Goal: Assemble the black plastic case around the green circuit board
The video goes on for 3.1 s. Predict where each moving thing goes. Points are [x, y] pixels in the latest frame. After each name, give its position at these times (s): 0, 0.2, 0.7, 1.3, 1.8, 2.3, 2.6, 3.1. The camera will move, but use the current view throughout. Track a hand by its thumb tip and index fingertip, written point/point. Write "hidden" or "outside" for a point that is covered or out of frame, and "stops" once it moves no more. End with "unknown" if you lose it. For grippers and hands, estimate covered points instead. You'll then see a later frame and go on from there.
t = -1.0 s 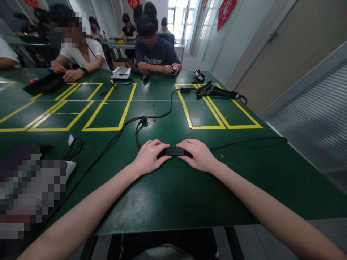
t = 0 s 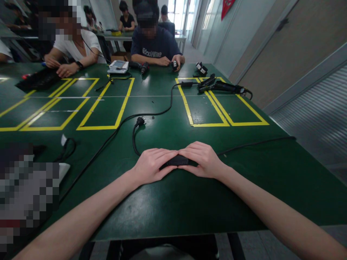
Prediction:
black plastic case top half: [178, 160] [177, 159] [180, 157] [184, 155] [192, 139] [248, 112] [240, 120] [244, 121]
left hand: [176, 167]/[180, 154] [175, 166]/[177, 153] [174, 164]/[174, 150] [171, 160]/[177, 155] [164, 151]/[174, 142] [167, 158]/[174, 153] [166, 157]/[173, 152] [165, 155]/[171, 151]
right hand: [179, 166]/[176, 158] [179, 167]/[177, 158] [181, 166]/[179, 156] [179, 166]/[176, 152] [188, 145]/[184, 132] [239, 113]/[244, 110] [232, 124]/[238, 119] [240, 126]/[245, 116]

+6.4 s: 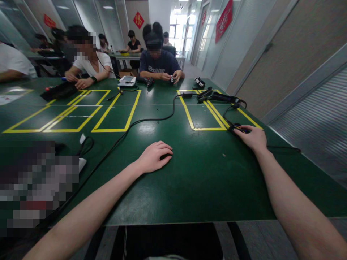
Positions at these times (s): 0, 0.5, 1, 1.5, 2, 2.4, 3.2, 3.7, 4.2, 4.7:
green circuit board on black power cord: [242, 130] [180, 163] [178, 155] [179, 155] [179, 153] [176, 151] [176, 152] [176, 152] [178, 158] [178, 158]
left hand: [170, 157]/[172, 157] [177, 166]/[174, 160] [178, 163]/[178, 151] [174, 163]/[177, 148] [169, 148]/[172, 143] [164, 153]/[164, 151] [164, 147]/[157, 154] [162, 145]/[151, 154] [165, 151]/[151, 158] [166, 153]/[153, 161]
right hand: [233, 130]/[237, 129] [178, 169]/[171, 162] [177, 157]/[172, 150] [185, 152]/[181, 146] [189, 151]/[192, 152] [186, 149]/[191, 151] [186, 149]/[188, 153] [186, 150]/[189, 154] [189, 153]/[195, 163] [189, 152]/[189, 157]

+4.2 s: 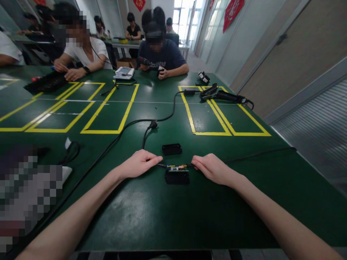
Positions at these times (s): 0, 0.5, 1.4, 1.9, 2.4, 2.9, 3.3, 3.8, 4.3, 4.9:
black plastic case top half: [172, 149] [172, 149] [172, 149] [176, 152] [177, 154] [177, 156] [178, 165] stops
black plastic case bottom half: [177, 177] [177, 177] [177, 177] [177, 177] [177, 177] [177, 177] [177, 171] [177, 171] [178, 170] hidden
left hand: [162, 159]/[146, 165] [163, 160]/[149, 168] [164, 159]/[162, 160] [167, 166]/[171, 157] [164, 164]/[168, 146] [165, 164]/[171, 148] [163, 170]/[170, 164] [168, 172]/[172, 164] [171, 172]/[173, 163] [177, 171]/[176, 161]
right hand: [189, 161]/[195, 171] [189, 160]/[189, 164] [185, 161]/[188, 167] [185, 159]/[181, 148] [184, 159]/[183, 151] [184, 159]/[183, 152] [190, 172]/[185, 165] [181, 174]/[184, 166] [180, 172]/[183, 165] [178, 173]/[177, 164]

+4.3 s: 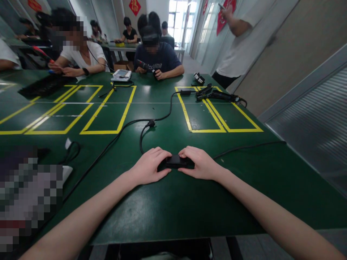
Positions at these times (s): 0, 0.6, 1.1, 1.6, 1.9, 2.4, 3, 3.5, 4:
black plastic case top half: [176, 160] [176, 162] [172, 160] [175, 160] [175, 158] [249, 117] [252, 131] [250, 130] hidden
left hand: [169, 169]/[172, 160] [175, 167]/[174, 158] [176, 162]/[170, 161] [177, 166]/[172, 157] [174, 163]/[175, 151] [170, 164]/[178, 156] [169, 165]/[177, 158] [170, 166]/[177, 159] [170, 166]/[175, 162]
right hand: [179, 169]/[181, 162] [176, 169]/[175, 161] [181, 166]/[173, 158] [177, 167]/[174, 158] [179, 168]/[173, 152] [239, 120]/[245, 120] [244, 130]/[247, 130] [244, 130]/[251, 128] [240, 132]/[243, 130]

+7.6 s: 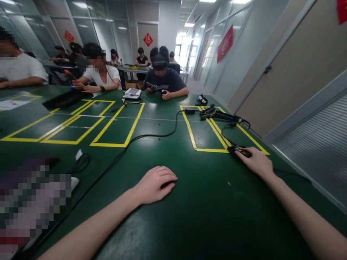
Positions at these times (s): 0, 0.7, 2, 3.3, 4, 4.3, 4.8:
green circuit board on black power cord: hidden [171, 185] [172, 178] [173, 169] [173, 169] [175, 168] [175, 165]
black plastic case top half: hidden hidden [174, 170] [174, 159] stops
left hand: [174, 185]/[179, 183] [176, 194]/[172, 180] [171, 187]/[172, 172] [165, 171]/[170, 161] [166, 174]/[170, 163] [161, 171]/[166, 161] [160, 164]/[160, 165]

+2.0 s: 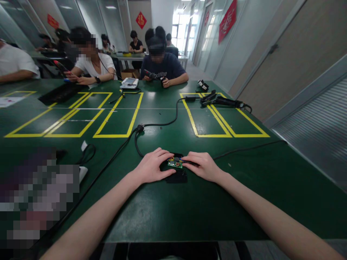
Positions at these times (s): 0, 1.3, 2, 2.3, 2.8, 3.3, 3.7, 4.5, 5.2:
green circuit board on black power cord: [175, 163] [175, 155] [176, 155] [177, 154] [177, 151] [178, 153] [177, 159] stops
black plastic case top half: [176, 156] [176, 145] stops
left hand: [174, 171]/[174, 157] [168, 157]/[172, 148] [169, 160]/[172, 150] [164, 157]/[169, 148] [163, 151]/[162, 152] [162, 152]/[161, 157] [162, 156]/[160, 160] [165, 157]/[169, 155] [167, 166]/[173, 156]
right hand: [183, 164]/[180, 162] [183, 158]/[177, 150] [184, 161]/[178, 151] [189, 155]/[183, 148] [189, 150]/[188, 151] [190, 152]/[187, 154] [189, 157]/[186, 158] [188, 155]/[184, 155] [188, 157]/[179, 153]

